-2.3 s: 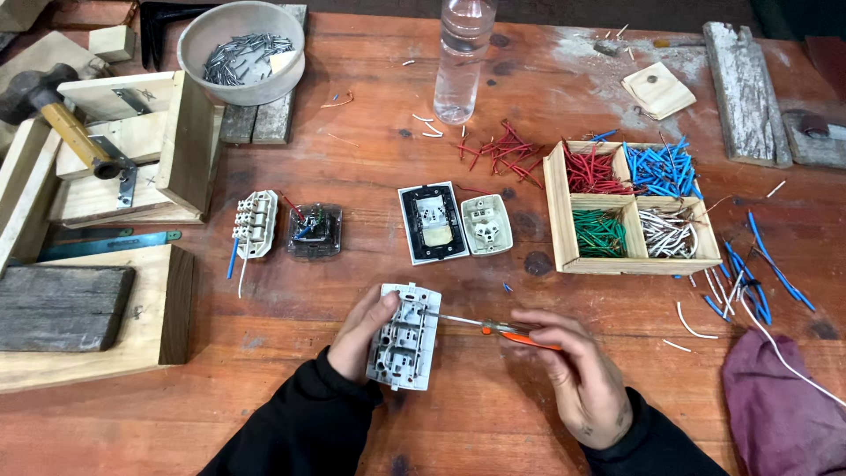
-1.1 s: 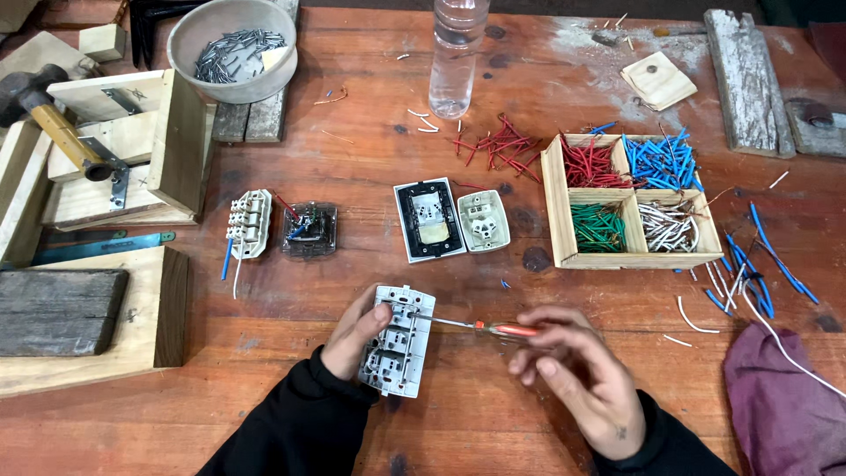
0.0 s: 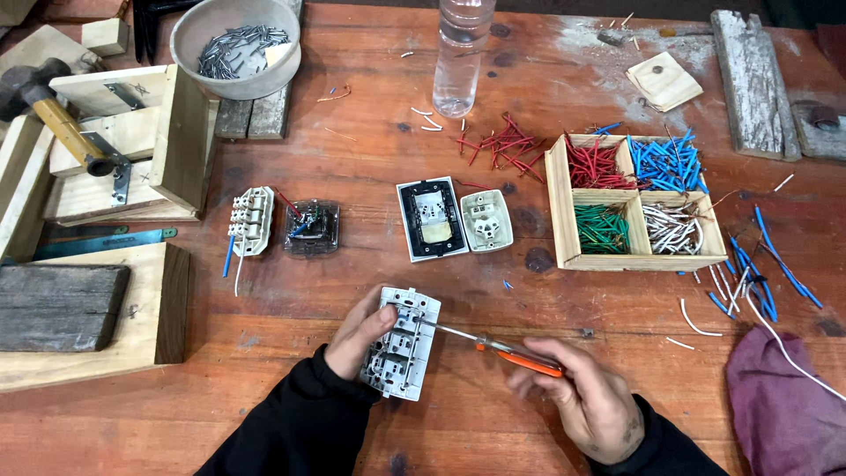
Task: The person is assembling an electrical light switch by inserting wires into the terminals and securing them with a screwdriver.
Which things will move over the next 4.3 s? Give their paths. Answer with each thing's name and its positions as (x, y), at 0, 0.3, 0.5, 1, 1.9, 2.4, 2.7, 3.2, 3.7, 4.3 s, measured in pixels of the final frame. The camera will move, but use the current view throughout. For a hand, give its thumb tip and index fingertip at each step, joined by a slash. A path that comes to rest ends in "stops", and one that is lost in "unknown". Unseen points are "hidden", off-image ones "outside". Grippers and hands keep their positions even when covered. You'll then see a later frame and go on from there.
white triple light switch: (402, 344) (408, 349) (409, 350) (405, 346) (413, 354) (411, 356) (410, 356) (414, 362) (415, 357) (408, 360)
orange-handled screwdriver: (494, 348) (504, 356) (508, 346) (503, 341) (492, 370) (498, 355) (478, 370) (472, 364) (486, 386) (505, 377)
left hand: (389, 309)/(378, 283) (406, 323)/(418, 287) (407, 325)/(385, 288) (400, 314)/(380, 286) (422, 340)/(400, 289) (400, 331)/(395, 288) (402, 299)/(415, 315) (407, 310)/(412, 301) (407, 308)/(415, 328) (397, 300)/(401, 291)
right hand: (548, 382)/(534, 341) (560, 376)/(555, 385) (559, 353)/(537, 318) (536, 367)/(536, 333) (491, 381)/(493, 363) (516, 367)/(488, 352) (493, 391)/(478, 361) (503, 385)/(472, 363) (489, 386)/(458, 368) (496, 391)/(488, 358)

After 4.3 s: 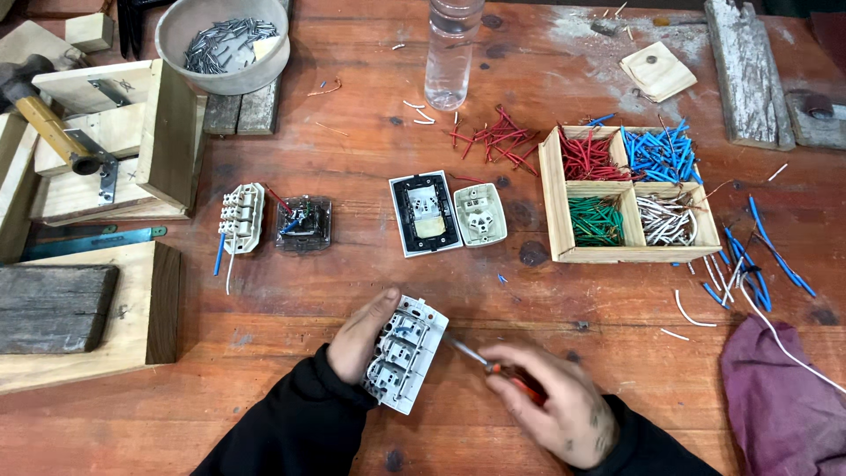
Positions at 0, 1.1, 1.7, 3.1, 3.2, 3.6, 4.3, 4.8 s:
left hand: (392, 294)/(396, 285) (401, 299)/(404, 323) (394, 294)/(398, 288) (400, 297)/(403, 322) (397, 300)/(394, 289) (394, 294)/(393, 288) (400, 297)/(403, 320) (402, 300)/(398, 324)
right hand: (492, 384)/(483, 351) (492, 378)/(475, 362) (499, 378)/(493, 348) (493, 367)/(468, 362) (498, 362)/(469, 361) (490, 375)/(490, 359) (486, 383)/(474, 359) (495, 362)/(471, 367)

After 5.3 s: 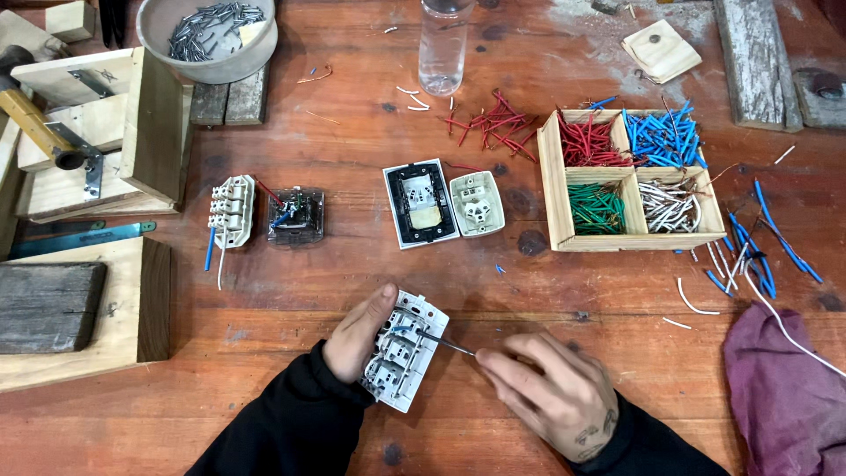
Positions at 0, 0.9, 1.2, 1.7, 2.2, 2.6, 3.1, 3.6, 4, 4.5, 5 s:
orange-handled screwdriver: (481, 357) (515, 370) (494, 367) (479, 357) (492, 382) (498, 360) (494, 360) (494, 368) (498, 354) (491, 356) (500, 355)
left hand: (392, 289)/(417, 292) (388, 289)/(388, 281) (391, 285)/(424, 305) (395, 294)/(394, 285) (397, 294)/(400, 317) (385, 281)/(423, 282) (390, 291)/(394, 276) (393, 292)/(395, 318) (383, 281)/(415, 285) (385, 284)/(390, 281) (391, 290)/(403, 312)
right hand: (495, 373)/(483, 354) (514, 348)/(488, 353) (490, 370)/(482, 351) (497, 369)/(481, 355) (491, 356)/(465, 363) (496, 371)/(492, 347) (496, 360)/(501, 351) (504, 355)/(480, 384) (497, 367)/(503, 349) (506, 371)/(497, 353) (498, 366)/(498, 345)

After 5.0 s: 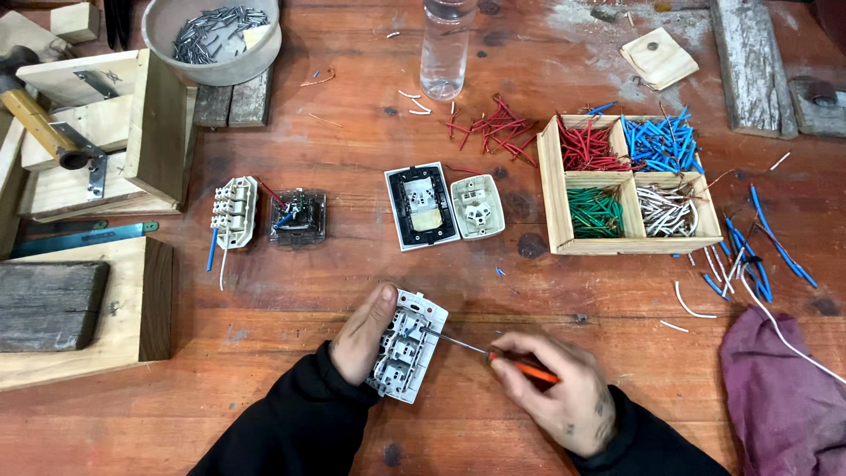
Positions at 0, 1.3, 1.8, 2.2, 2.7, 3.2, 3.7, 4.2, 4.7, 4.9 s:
orange-handled screwdriver: (500, 356) (497, 353) (496, 353) (495, 358) (493, 366) (496, 379) (492, 381) (512, 367) (496, 360) (496, 362)
left hand: (391, 291)/(403, 313) (390, 289)/(391, 316) (389, 292)/(394, 317) (396, 298)/(400, 320) (395, 294)/(398, 321) (397, 298)/(404, 319) (399, 303)/(410, 320) (381, 280)/(421, 316) (390, 286)/(429, 297) (396, 291)/(406, 318)
right hand: (498, 366)/(497, 345) (496, 366)/(499, 346) (496, 364)/(499, 347) (505, 355)/(505, 376) (490, 380)/(496, 361) (494, 361)/(473, 392) (493, 357)/(463, 359) (508, 381)/(497, 349) (506, 366)/(507, 351) (501, 368)/(506, 352)

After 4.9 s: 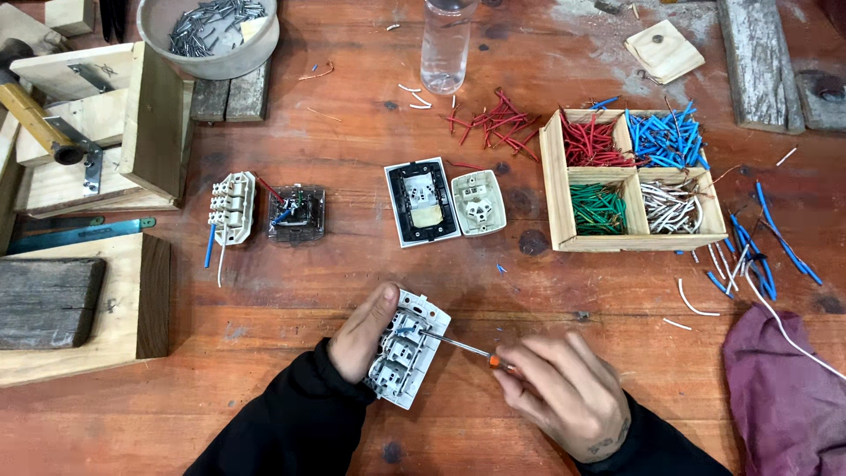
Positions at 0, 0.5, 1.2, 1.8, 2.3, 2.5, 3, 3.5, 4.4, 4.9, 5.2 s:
white triple light switch: (407, 348) (405, 345) (402, 325) stops
orange-handled screwdriver: (496, 360) (510, 342) (528, 289) (525, 288) (527, 293) stops
left hand: (394, 288)/(405, 315) (390, 286)/(411, 304) (391, 276)/(414, 276) (397, 279)/(416, 267) (393, 278)/(411, 274) (392, 277)/(411, 279) (396, 282)/(417, 284) stops
right hand: (501, 366)/(506, 350) (533, 348)/(509, 324) (532, 305)/(539, 287) (526, 308)/(532, 285) (564, 288)/(567, 274) (641, 249)/(634, 239) (666, 168)/(676, 152) (715, 138)/(708, 131) (698, 135)/(696, 130) (684, 145)/(677, 141) (632, 139)/(654, 152)

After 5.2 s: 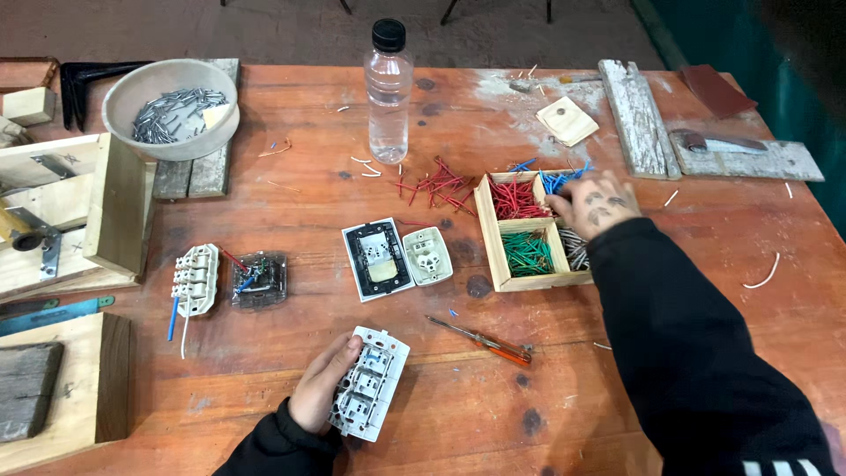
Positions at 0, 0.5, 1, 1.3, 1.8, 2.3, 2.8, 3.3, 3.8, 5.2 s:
short blue wire: hidden hidden hidden hidden (574, 162) (556, 205) hidden hidden hidden hidden
left hand: (356, 342)/(378, 342) (357, 341)/(378, 344) (359, 341)/(381, 332) (360, 340)/(375, 353) (361, 340)/(381, 340) (361, 339)/(382, 339) (361, 338)/(379, 338) (360, 339)/(379, 343) (361, 339)/(379, 341) (372, 358)/(385, 332)
right hand: (547, 198)/(567, 206) (549, 193)/(561, 210) (539, 197)/(553, 212) (558, 189)/(562, 190) (569, 177)/(571, 176) (558, 216)/(556, 214) (587, 193)/(597, 197) (540, 193)/(554, 199) (558, 158)/(569, 158) (409, 389)/(409, 378)

